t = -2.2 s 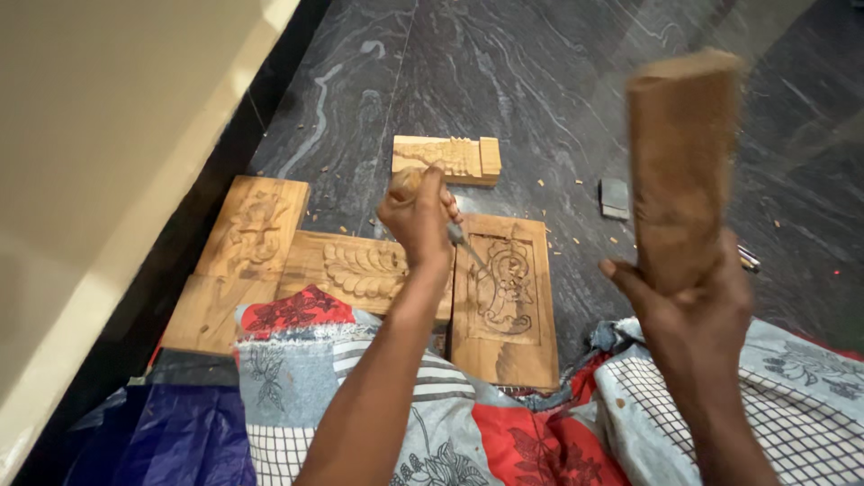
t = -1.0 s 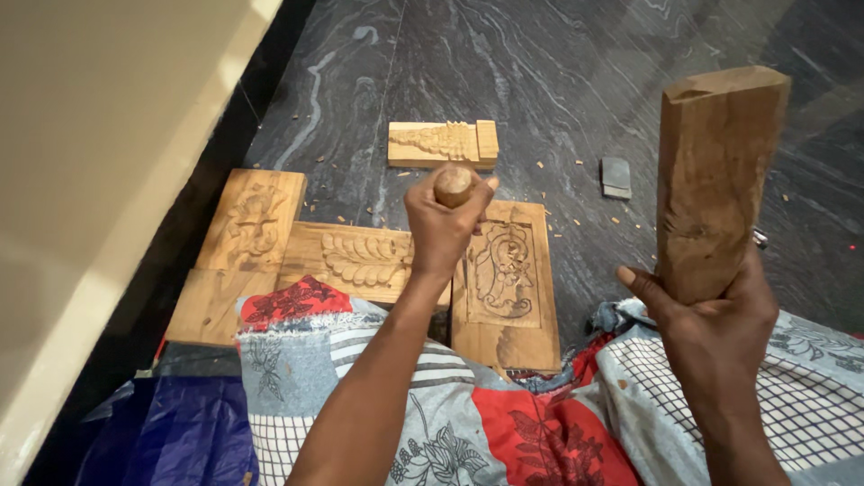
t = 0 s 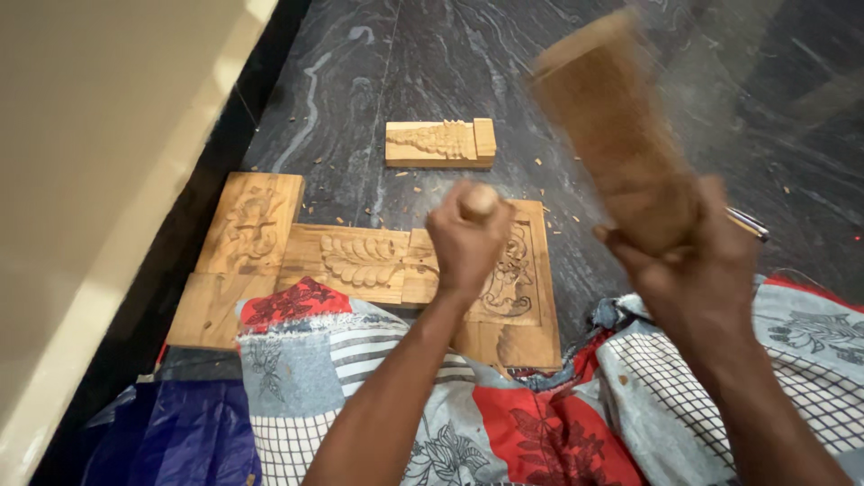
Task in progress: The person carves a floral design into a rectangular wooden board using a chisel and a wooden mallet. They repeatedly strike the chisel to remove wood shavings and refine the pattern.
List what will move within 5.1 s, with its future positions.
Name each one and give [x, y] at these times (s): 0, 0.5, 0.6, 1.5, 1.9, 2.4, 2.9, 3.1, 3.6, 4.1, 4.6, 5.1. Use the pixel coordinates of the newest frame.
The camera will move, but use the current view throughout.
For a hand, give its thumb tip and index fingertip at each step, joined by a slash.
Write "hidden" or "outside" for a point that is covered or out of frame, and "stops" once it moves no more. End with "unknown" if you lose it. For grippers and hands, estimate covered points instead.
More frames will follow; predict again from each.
wooden-handled chisel: [478, 205] [488, 227] [484, 230] [432, 206] [473, 235] [440, 224] [457, 131] [501, 138] [608, 219] [596, 211] [589, 200] [589, 200]
wooden block mallet: [618, 142] [578, 140] [533, 200] [674, 153] [718, 135] [672, 235] [678, 261] [678, 255] [720, 258] [713, 257] [745, 233] [754, 221]
left hand: [498, 199]/[492, 193] [514, 225]/[507, 223] [513, 225]/[502, 224] [458, 200]/[453, 198] [500, 230]/[493, 229] [416, 174]/[412, 189] [504, 116]/[486, 117] [540, 138]/[520, 115] [634, 222]/[613, 204] [621, 214]/[596, 203] [598, 192]/[587, 193] [592, 201]/[590, 194]
right hand: [603, 237]/[656, 202] [598, 227]/[633, 208] [589, 262]/[605, 227] [623, 260]/[677, 214] [629, 236]/[715, 188] [609, 289]/[639, 283] [624, 303]/[639, 300] [629, 297]/[644, 302] [661, 286]/[674, 289] [660, 289]/[674, 292] [671, 292]/[697, 299] [670, 237]/[700, 233]

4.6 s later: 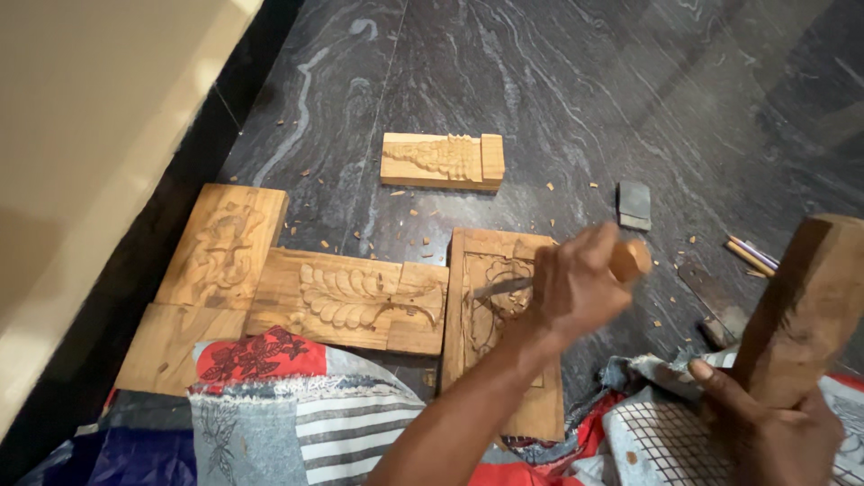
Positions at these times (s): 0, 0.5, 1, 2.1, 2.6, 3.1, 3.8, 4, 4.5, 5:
wooden-handled chisel: [616, 263] [615, 260] [607, 259] [616, 267] [614, 254] [609, 255] [593, 240] [645, 258] [616, 253] [619, 255]
wooden block mallet: [799, 317] [820, 316] [706, 257] [764, 267] [805, 254] [745, 239] [741, 252] [808, 254] [796, 255] [838, 300]
left hand: [628, 255]/[614, 255] [619, 261]/[617, 253] [601, 254]/[608, 251] [619, 263]/[618, 259] [603, 254]/[612, 239] [598, 250]/[608, 236] [608, 237]/[598, 227] [647, 247]/[638, 247] [620, 245]/[613, 247] [613, 249]/[619, 237]
right hand: [702, 374]/[732, 384] [711, 318]/[747, 317] [667, 314]/[718, 293] [676, 317]/[708, 322] [708, 320]/[752, 321] [678, 301]/[731, 279] [670, 311]/[719, 289] [708, 312]/[746, 317] [701, 313]/[722, 324] [776, 292]/[763, 318]

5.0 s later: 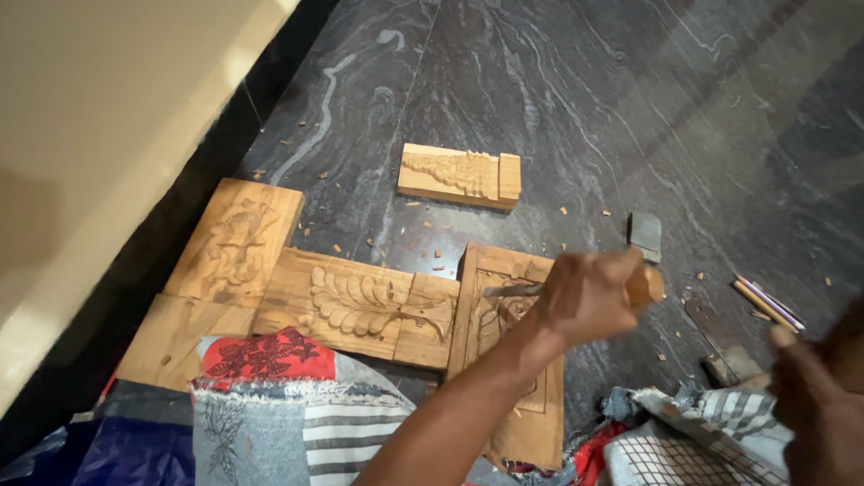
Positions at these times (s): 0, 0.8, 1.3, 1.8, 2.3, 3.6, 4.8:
wooden-handled chisel: [632, 285] [613, 269] [638, 283] [619, 267] [619, 262] [608, 237] [525, 175]
wooden block mallet: [846, 348] [820, 309] [810, 287] [791, 287] [793, 276] [811, 290] [761, 367]
left hand: [626, 279]/[632, 267] [600, 270]/[605, 262] [649, 277]/[636, 278] [629, 265]/[619, 261] [626, 257]/[618, 255] [615, 242]/[606, 227] [581, 182]/[564, 161]
right hand: [785, 335]/[770, 360] [716, 310]/[724, 324] [715, 342]/[763, 335] [698, 340]/[742, 334] [719, 306]/[726, 310] [716, 307]/[742, 309] [685, 407]/[706, 408]

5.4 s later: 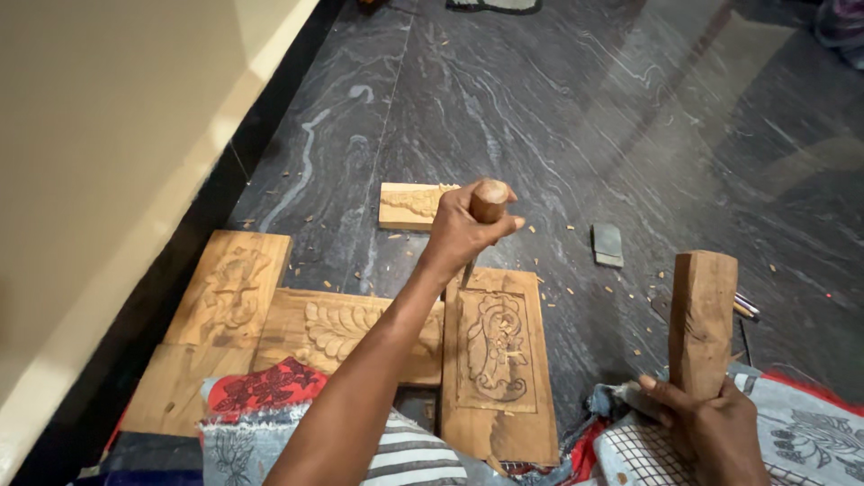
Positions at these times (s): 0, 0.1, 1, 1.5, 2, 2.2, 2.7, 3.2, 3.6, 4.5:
wooden-handled chisel: [486, 209] [485, 209] [483, 195] [480, 184] [475, 187] [495, 211] [473, 215] [413, 195] [484, 207] [480, 193]
wooden block mallet: [702, 332] [703, 331] [698, 328] [689, 332] [670, 330] [686, 297] [518, 179] [626, 228] [667, 320] [732, 254]
left hand: [521, 221]/[510, 204] [518, 220]/[508, 208] [506, 200]/[505, 196] [504, 192]/[505, 184] [500, 195]/[505, 183] [517, 221]/[520, 202] [501, 224]/[506, 210] [440, 171]/[431, 174] [528, 199]/[503, 217] [512, 202]/[505, 204]
right hand: [650, 380]/[673, 378] [651, 381]/[674, 377] [652, 382]/[674, 388] [639, 385]/[664, 384] [627, 391]/[651, 381] [632, 363]/[660, 343] [572, 219]/[577, 191] [591, 304]/[631, 262] [620, 376]/[650, 364] [647, 345]/[696, 320]

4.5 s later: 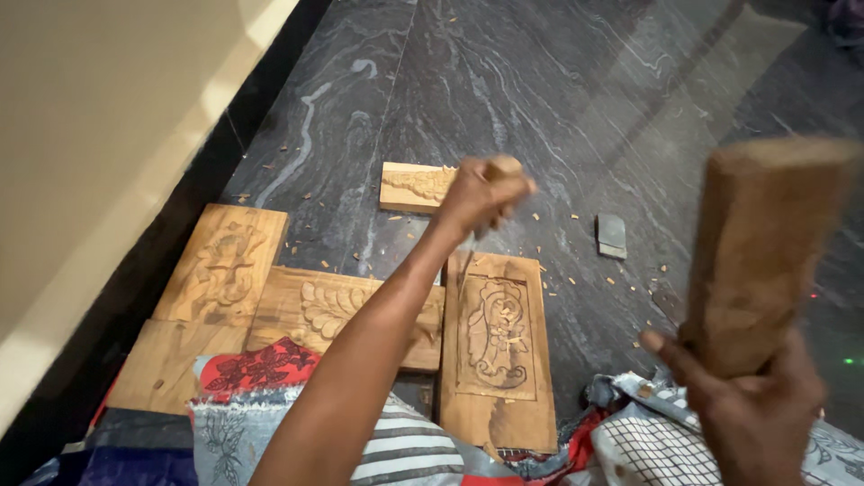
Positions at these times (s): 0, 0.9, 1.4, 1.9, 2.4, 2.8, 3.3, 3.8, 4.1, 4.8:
wooden-handled chisel: [497, 180] [459, 179] [485, 196] [499, 217] [481, 195] [489, 200] [438, 188] [479, 192] [492, 191] [481, 181]
wooden block mallet: [759, 257] [741, 252] [726, 264] [549, 187] [696, 266] [754, 226] [639, 194] [708, 281] [739, 174] [730, 230]
left hand: [529, 190]/[522, 192] [487, 170]/[481, 177] [519, 194]/[505, 207] [523, 216]/[515, 217] [520, 188]/[505, 201] [524, 197]/[507, 208] [475, 170]/[471, 178] [513, 186]/[502, 198] [520, 191]/[514, 199] [512, 175]/[506, 185]
right hand: [661, 344]/[713, 321] [642, 323]/[690, 312] [641, 333]/[686, 312] [585, 264]/[610, 230] [629, 331]/[679, 305] [643, 305]/[715, 271] [596, 279]/[650, 245] [634, 343]/[680, 324] [638, 274]/[710, 239] [648, 297]/[706, 268]

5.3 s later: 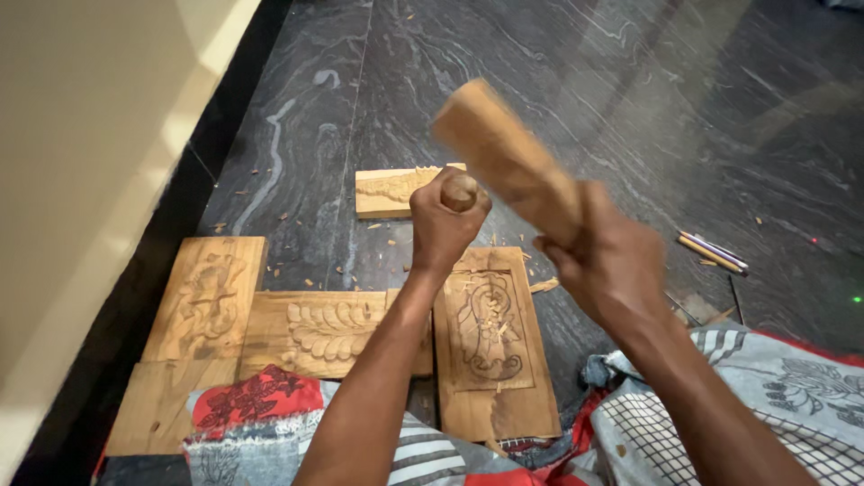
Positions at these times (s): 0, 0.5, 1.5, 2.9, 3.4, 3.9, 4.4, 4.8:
wooden-handled chisel: [459, 196] [452, 209] [416, 221] [446, 231] [467, 234] [429, 219] [452, 234] [462, 240]
wooden block mallet: [513, 165] [781, 218] [680, 172] [657, 232] [608, 192] [683, 226] [786, 189] [821, 203]
left hand: [487, 189]/[477, 191] [480, 206]/[474, 213] [441, 205]/[443, 207] [479, 219]/[470, 231] [494, 230]/[485, 238] [457, 211]/[452, 222] [485, 225]/[475, 237] [495, 231]/[482, 245]
right hand: [539, 241]/[574, 200] [666, 319]/[746, 293] [608, 288]/[679, 249] [610, 326]/[666, 286] [575, 297]/[619, 254] [624, 327]/[688, 292] [661, 318]/[752, 284] [666, 308]/[778, 286]

